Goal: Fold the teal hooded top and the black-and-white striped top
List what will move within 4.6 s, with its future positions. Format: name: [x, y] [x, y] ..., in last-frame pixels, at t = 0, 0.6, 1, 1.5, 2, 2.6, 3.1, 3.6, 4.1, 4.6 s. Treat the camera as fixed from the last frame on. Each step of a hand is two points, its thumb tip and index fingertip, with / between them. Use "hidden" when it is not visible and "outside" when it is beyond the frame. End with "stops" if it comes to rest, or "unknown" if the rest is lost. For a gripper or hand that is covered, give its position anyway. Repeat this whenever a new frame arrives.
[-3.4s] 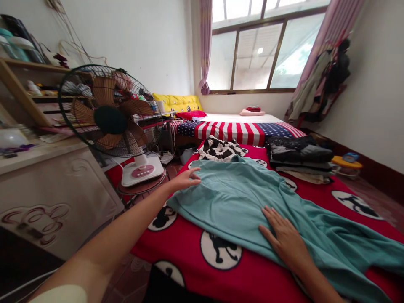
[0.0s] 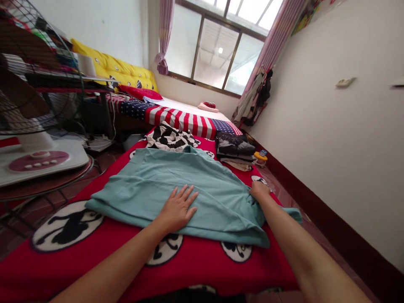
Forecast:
teal hooded top: [189, 194] [193, 194] [186, 192] [189, 193] [199, 189] [202, 193] [203, 193] [204, 192] [204, 193] [197, 192]
left hand: [195, 209]/[199, 194] [196, 209]/[199, 195] [196, 209]/[199, 194] [196, 209]/[198, 194] [197, 209]/[198, 194] [160, 198]/[160, 182] [134, 185]/[133, 169] [187, 214]/[189, 193] [136, 190]/[132, 174] [179, 212]/[183, 193]
right hand: [251, 187]/[252, 186] [221, 177]/[226, 171] [209, 192]/[209, 180] [217, 194]/[220, 181] [203, 200]/[204, 186] [209, 203]/[211, 191] [208, 203]/[210, 191] [209, 204]/[211, 191] [207, 203]/[209, 191] [206, 200]/[210, 190]

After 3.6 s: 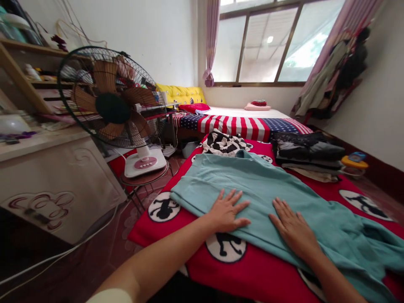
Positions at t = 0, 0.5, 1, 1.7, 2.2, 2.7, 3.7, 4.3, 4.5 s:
teal hooded top: [265, 200] [265, 201] [257, 199] [246, 199] [246, 197] [241, 195] [243, 196] [249, 200] [257, 201]
left hand: [248, 219]/[248, 198] [200, 188]/[196, 174] [238, 216]/[241, 197] [232, 209]/[237, 197] [235, 209]/[239, 198] [299, 256]/[307, 237] [295, 248]/[300, 253] [297, 273]/[308, 260] [266, 265]/[282, 243]
right hand: [272, 215]/[272, 200] [270, 213]/[271, 200] [268, 210]/[272, 198] [283, 233]/[292, 212] [378, 272]/[370, 259] [372, 271]/[374, 279] [392, 284]/[386, 277] [376, 283]/[364, 270] [349, 292]/[324, 256]

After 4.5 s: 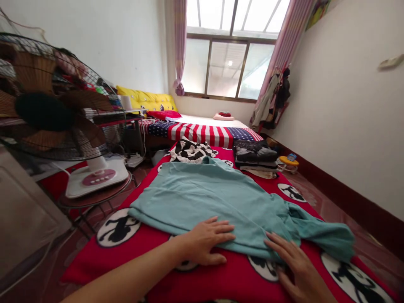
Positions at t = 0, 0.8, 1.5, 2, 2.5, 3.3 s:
teal hooded top: [218, 204] [219, 213] [216, 221] [208, 217] [187, 213] [203, 221]
left hand: [223, 263]/[236, 238] [132, 230]/[159, 223] [196, 217]/[199, 205] [204, 195]/[204, 186] [205, 194]/[205, 185] [193, 185]/[195, 171]
right hand: [282, 265]/[265, 241] [308, 268]/[280, 248] [234, 220]/[232, 208] [230, 169]/[228, 170] [213, 164]/[211, 155] [231, 150]/[236, 150]

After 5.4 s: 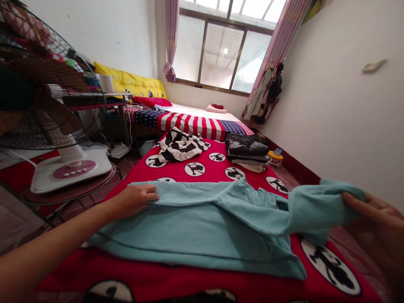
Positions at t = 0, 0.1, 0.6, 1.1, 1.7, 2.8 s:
teal hooded top: [205, 223] [205, 224] [206, 223] [197, 223] [196, 225] [214, 223]
right hand: [336, 193]/[328, 185] [329, 201]/[320, 193] [238, 185]/[238, 191] [240, 174]/[244, 178] [247, 180]/[250, 182] [228, 198]/[228, 186]

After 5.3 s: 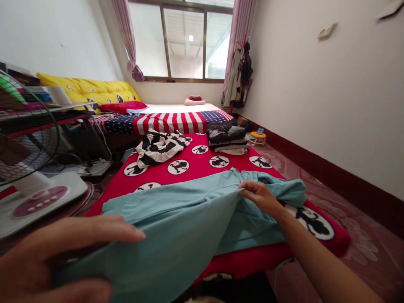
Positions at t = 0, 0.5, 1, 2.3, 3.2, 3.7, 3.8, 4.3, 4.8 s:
right hand: [239, 191]/[239, 193] [218, 178]/[219, 181] [235, 187]/[238, 188] [204, 216]/[200, 220] [235, 179]/[235, 181] [224, 180]/[222, 173] [210, 185]/[205, 176] [214, 177]/[210, 178] [241, 167]/[240, 171]

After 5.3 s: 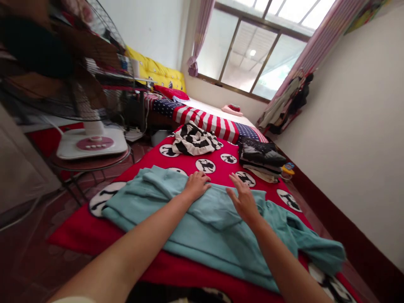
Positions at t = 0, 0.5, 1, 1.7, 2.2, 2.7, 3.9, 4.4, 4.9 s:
teal hooded top: [208, 221] [214, 221] [209, 220] [200, 217] [206, 203] [202, 201] [206, 205] [198, 205] [197, 203]
left hand: [211, 185]/[210, 182] [211, 185]/[210, 181] [206, 184]/[206, 175] [162, 184]/[158, 177] [168, 167]/[167, 157] [236, 226]/[240, 210] [236, 222]/[238, 203] [201, 179]/[197, 172] [203, 189]/[209, 178]
right hand: [230, 188]/[230, 176] [217, 199]/[219, 188] [217, 197]/[217, 189] [247, 203]/[263, 193] [256, 190]/[265, 184] [245, 220]/[241, 213] unknown

